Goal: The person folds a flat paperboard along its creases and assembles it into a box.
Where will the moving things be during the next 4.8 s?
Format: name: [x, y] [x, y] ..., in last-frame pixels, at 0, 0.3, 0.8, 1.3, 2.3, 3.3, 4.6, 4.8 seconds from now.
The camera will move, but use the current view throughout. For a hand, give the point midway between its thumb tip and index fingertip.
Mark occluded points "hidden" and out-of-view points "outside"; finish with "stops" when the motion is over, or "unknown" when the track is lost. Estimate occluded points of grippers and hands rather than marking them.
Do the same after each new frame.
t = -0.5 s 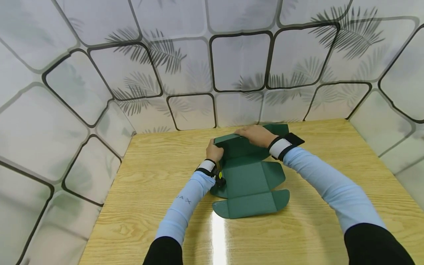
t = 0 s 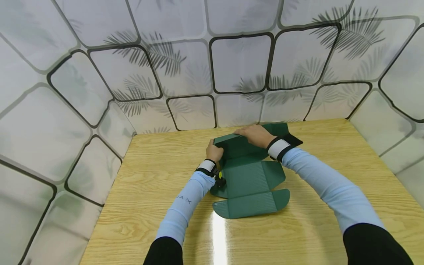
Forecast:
right hand: [240, 134] [240, 133] [243, 136] [252, 126] [279, 148] [267, 152] [254, 160] [254, 162]

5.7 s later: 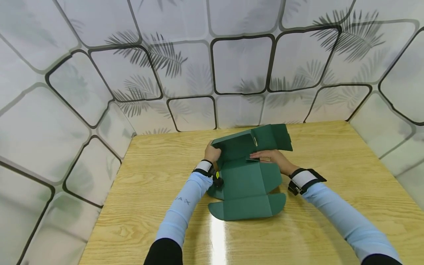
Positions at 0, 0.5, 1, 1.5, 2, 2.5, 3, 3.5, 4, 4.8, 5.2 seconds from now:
right hand: [254, 162] [256, 159] [268, 156] [284, 140] [285, 120] [281, 127] [270, 128] [262, 136] [257, 138] [248, 146] [248, 145]

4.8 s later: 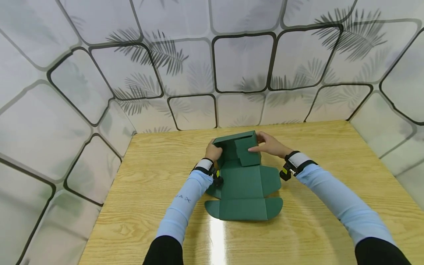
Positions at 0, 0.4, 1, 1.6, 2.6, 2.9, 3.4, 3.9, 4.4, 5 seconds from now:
dark green paperboard box: [240, 172] [241, 172] [242, 175] [243, 174] [242, 175] [242, 176] [242, 176] [238, 178] [234, 182] [232, 185]
left hand: [220, 144] [220, 144] [222, 143] [223, 143] [222, 143] [223, 144] [224, 142] [225, 142] [228, 145] [233, 146]
right hand: [249, 144] [249, 143] [255, 144] [257, 144] [261, 144] [262, 145] [259, 147] [258, 140] [242, 149] [250, 153]

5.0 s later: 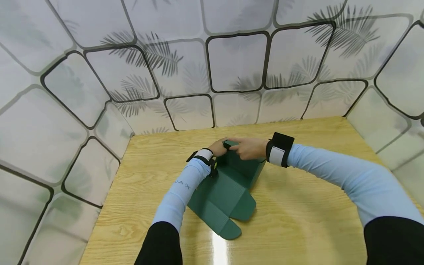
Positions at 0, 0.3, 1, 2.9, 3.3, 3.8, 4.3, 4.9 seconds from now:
dark green paperboard box: [230, 184] [228, 184] [230, 171] [244, 160] stops
right hand: [247, 152] [253, 154] [263, 175] [248, 142] [295, 109] [267, 125] [255, 128] [258, 136]

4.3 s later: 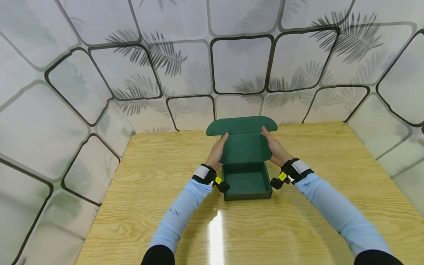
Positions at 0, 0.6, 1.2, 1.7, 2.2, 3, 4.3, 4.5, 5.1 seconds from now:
dark green paperboard box: [244, 161] [245, 162] [246, 168] [246, 180] [245, 177] [244, 171] stops
left hand: [226, 134] [233, 141] [235, 155] [235, 176] [232, 172] [225, 167] [235, 158] [233, 158] [218, 157]
right hand: [257, 130] [260, 138] [260, 153] [256, 180] [259, 174] [263, 167] [249, 157] [256, 158] [269, 155]

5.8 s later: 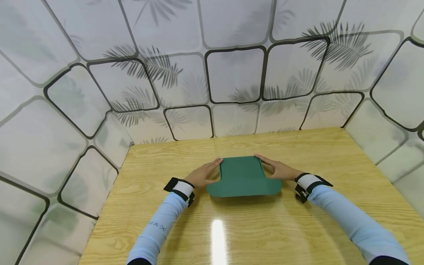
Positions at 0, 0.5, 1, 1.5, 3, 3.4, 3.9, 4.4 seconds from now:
dark green paperboard box: [242, 177] [243, 168] [241, 161] stops
left hand: [220, 170] [220, 159] [218, 155] [218, 154] [213, 152] [214, 149] [217, 145] [217, 146]
right hand: [258, 167] [260, 157] [261, 153] [260, 151] [266, 147] [266, 147] [257, 143] [256, 143]

